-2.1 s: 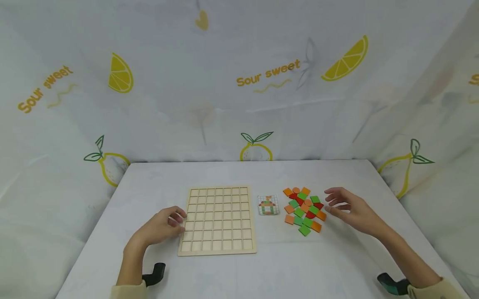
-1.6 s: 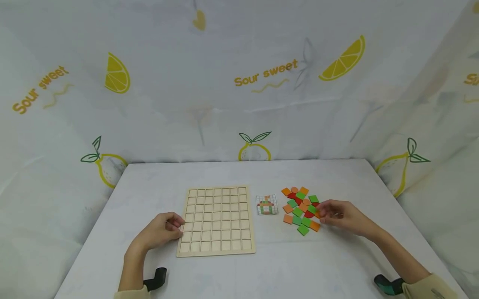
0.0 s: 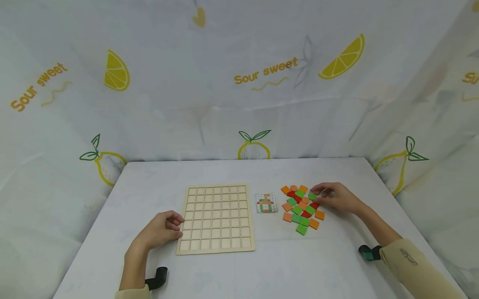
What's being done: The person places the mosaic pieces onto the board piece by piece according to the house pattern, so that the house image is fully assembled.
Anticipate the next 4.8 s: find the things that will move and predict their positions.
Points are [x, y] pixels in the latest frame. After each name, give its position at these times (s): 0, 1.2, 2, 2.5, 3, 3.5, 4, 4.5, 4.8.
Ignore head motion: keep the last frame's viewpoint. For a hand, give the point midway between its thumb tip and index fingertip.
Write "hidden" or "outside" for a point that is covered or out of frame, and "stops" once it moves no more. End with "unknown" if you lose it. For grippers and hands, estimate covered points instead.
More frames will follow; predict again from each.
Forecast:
bright green square tile: [313, 196] [313, 194] [265, 193] [234, 199] [212, 207] [198, 219] [197, 223] stops
right hand: [319, 197] [319, 196] [272, 196] [240, 202] [216, 211] [202, 223] [200, 226] [203, 224] [207, 221]

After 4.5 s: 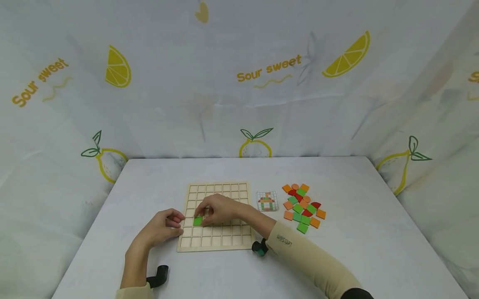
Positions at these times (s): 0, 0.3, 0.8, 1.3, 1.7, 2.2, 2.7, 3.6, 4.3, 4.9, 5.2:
bright green square tile: [301, 192] [301, 192] [301, 192] [301, 192] [301, 192] [301, 192] [301, 192] [301, 191] [300, 189] [300, 185] [289, 184]
right hand: [204, 222] [208, 219] [213, 217] [250, 199] [288, 190] [307, 192] [308, 193] [308, 192] [305, 190] [304, 187] [293, 186]

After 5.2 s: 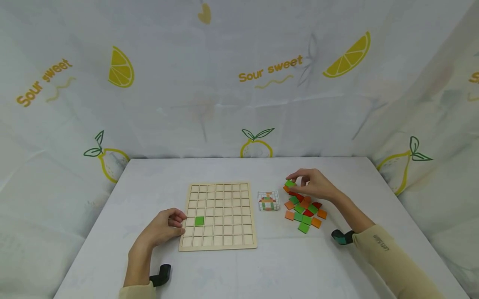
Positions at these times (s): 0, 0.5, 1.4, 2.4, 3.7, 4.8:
bright green square tile: [290, 184] [261, 190] [212, 215] [199, 229] stops
right hand: [294, 186] [265, 193] [215, 219] [201, 233] [251, 193] [297, 199]

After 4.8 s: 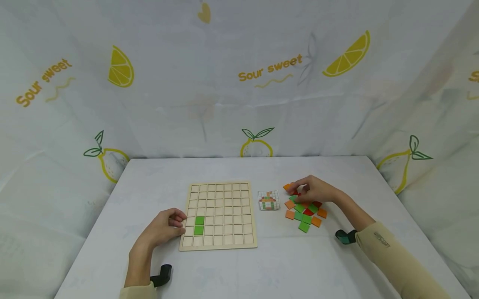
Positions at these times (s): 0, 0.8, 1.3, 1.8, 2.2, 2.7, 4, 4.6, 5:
mint green square tile: [294, 199] [293, 196] [294, 197] [294, 196] [292, 192] [277, 189] [221, 211] [199, 232] [198, 238]
right hand: [298, 198] [299, 197] [298, 198] [297, 198] [296, 194] [282, 191] [224, 214] [202, 236] [201, 242]

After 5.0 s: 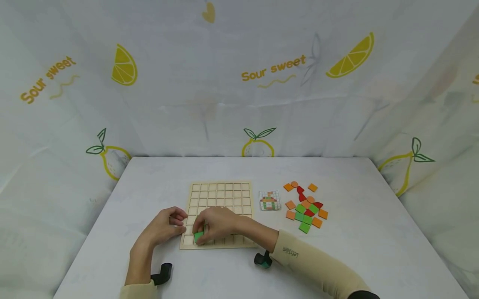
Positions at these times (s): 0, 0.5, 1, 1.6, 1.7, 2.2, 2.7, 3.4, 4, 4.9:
salmon orange square tile: [290, 204] [290, 204] [290, 204] [290, 204] [290, 204] [290, 204] [290, 204] [290, 204] [289, 203] [263, 207]
right hand: [201, 241] [202, 241] [205, 239] [232, 215] [240, 212] [277, 200] [295, 206] [294, 206] [293, 206] [266, 209]

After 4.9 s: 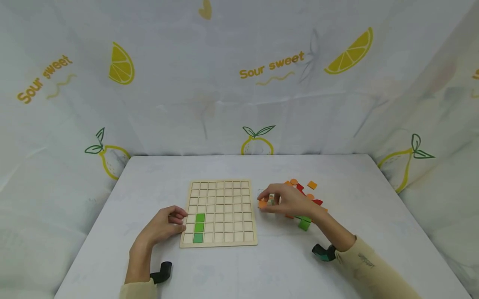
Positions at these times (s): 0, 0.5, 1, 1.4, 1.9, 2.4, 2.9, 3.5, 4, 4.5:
salmon orange square tile: [263, 204] [243, 213] [224, 222] [212, 230] [208, 237] stops
right hand: [266, 207] [246, 216] [227, 225] [214, 234] [210, 241] [210, 241] [211, 241] [216, 237] [235, 221] [265, 207]

